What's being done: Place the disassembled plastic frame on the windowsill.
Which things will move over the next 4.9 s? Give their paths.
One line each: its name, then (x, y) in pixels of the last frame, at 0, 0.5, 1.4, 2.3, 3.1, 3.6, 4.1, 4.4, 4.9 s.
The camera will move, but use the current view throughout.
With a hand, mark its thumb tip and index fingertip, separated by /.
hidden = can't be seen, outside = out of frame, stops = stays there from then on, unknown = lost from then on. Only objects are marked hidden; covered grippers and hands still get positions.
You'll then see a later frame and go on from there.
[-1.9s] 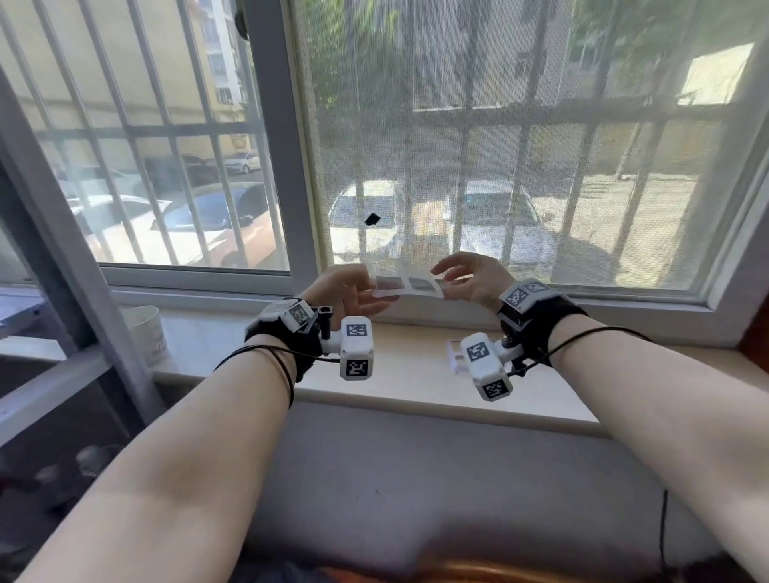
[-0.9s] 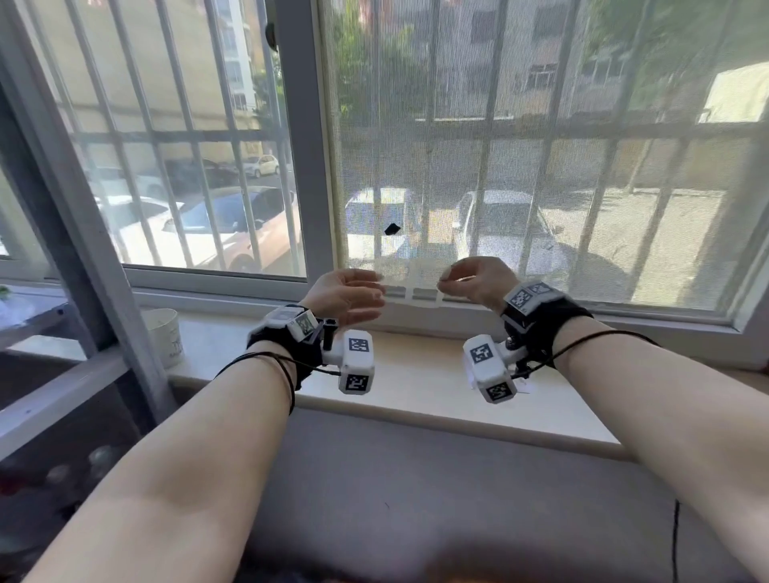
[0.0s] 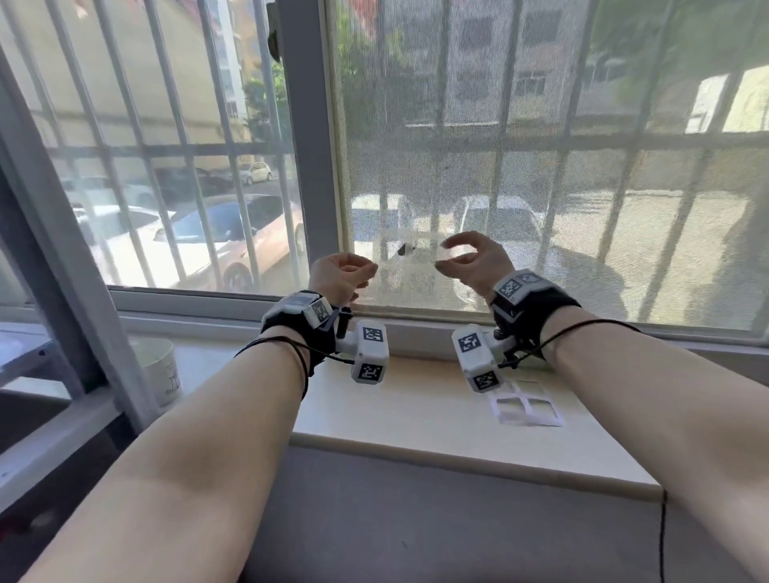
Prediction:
left hand: (378, 265)/(373, 266) (377, 261)/(372, 265) (379, 258)/(374, 260) (381, 257)/(374, 260) (384, 252)/(367, 264) (381, 254)/(375, 261) (384, 249)/(389, 234) (384, 253)/(388, 233) (388, 263)/(394, 245)
right hand: (433, 264)/(442, 249) (430, 259)/(450, 251) (432, 260)/(452, 256) (431, 255)/(449, 253) (436, 254)/(451, 252) (431, 257)/(440, 249) (422, 255)/(409, 235) (426, 256)/(407, 230) (434, 261)/(417, 240)

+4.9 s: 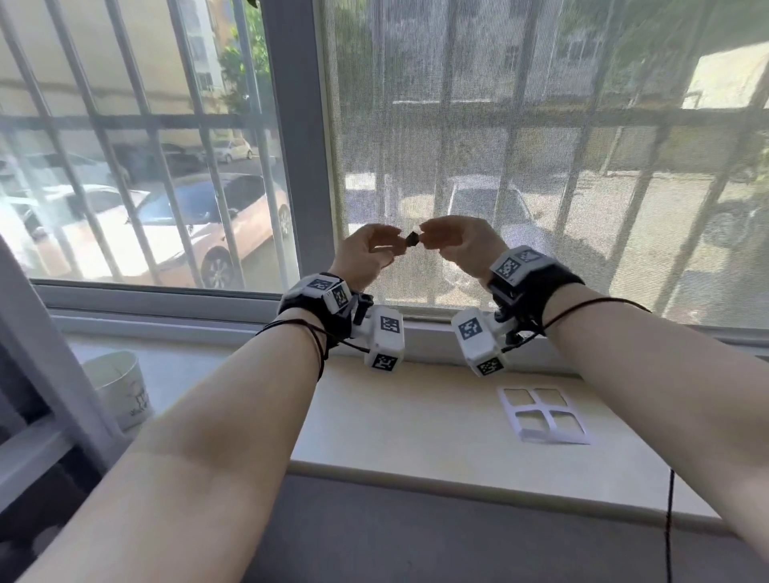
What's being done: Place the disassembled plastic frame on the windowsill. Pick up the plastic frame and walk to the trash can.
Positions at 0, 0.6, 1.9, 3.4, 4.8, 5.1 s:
white four-pane plastic frame: (542, 412) (542, 412) (542, 412) (542, 412) (559, 432) (571, 432)
left hand: (391, 257)/(398, 236) (387, 290)/(397, 278) (393, 254)/(396, 231) (482, 372)/(482, 359) (516, 409)/(507, 407) (523, 408)/(517, 408)
right hand: (445, 255)/(424, 230) (439, 296)/(420, 278) (432, 252)/(414, 225) (521, 355)/(511, 342) (556, 416)/(549, 399) (562, 411)/(550, 393)

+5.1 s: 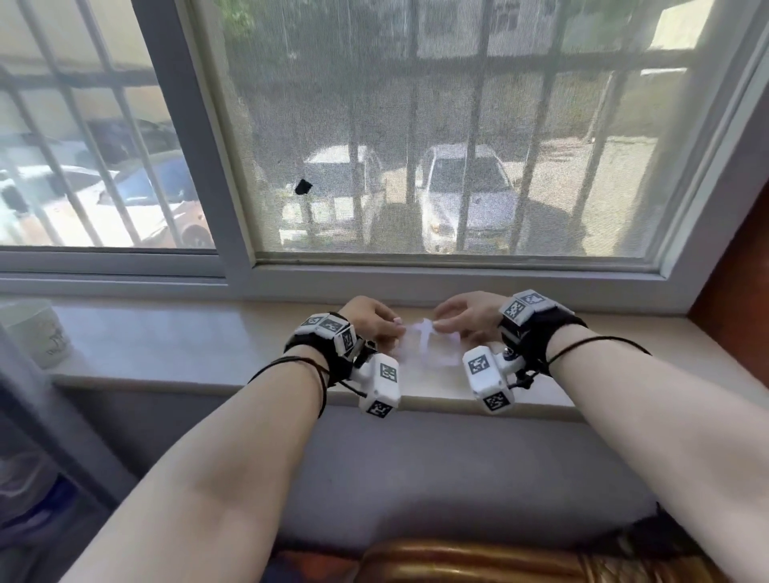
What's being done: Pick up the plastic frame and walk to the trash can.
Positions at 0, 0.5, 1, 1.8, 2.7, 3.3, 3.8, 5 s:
white four-pane plastic frame: (425, 343) (421, 338) (341, 340) (279, 357) (164, 399) (252, 435) outside outside
left hand: (406, 333)/(401, 333) (397, 337)/(389, 311) (321, 330)/(319, 311) (260, 356)/(261, 353) (173, 366)/(181, 367) (249, 394)/(243, 391) (321, 535)/(307, 548) outside
right hand: (433, 332)/(433, 320) (438, 334)/(435, 315) (374, 318)/(371, 315) (312, 325)/(311, 328) (250, 362)/(251, 361) (335, 391)/(341, 393) (430, 517)/(430, 509) outside

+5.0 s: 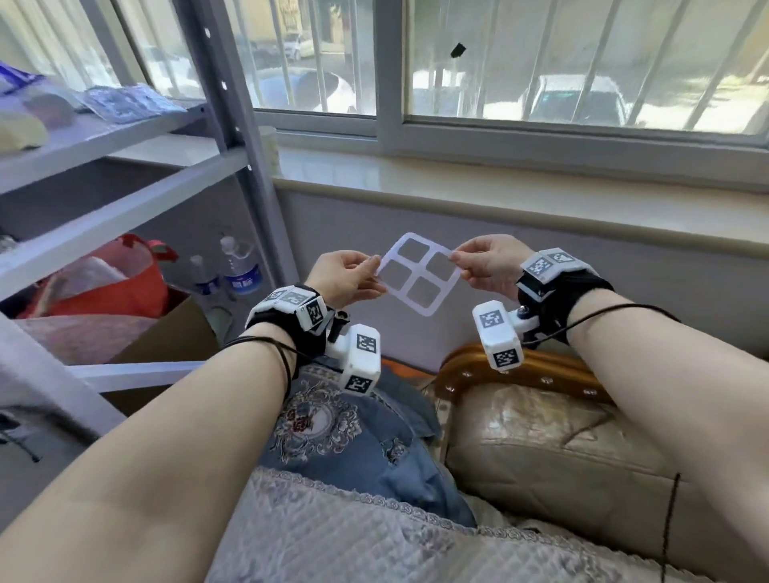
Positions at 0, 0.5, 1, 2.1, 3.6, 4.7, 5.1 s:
white four-pane plastic frame: (418, 273) (259, 348) (84, 422) outside outside outside outside
left hand: (378, 259)/(378, 271) (222, 356)/(216, 350) (32, 432)/(12, 421) outside outside outside outside
right hand: (449, 258)/(450, 258) (293, 327)/(294, 331) (141, 395)/(140, 399) outside outside outside outside

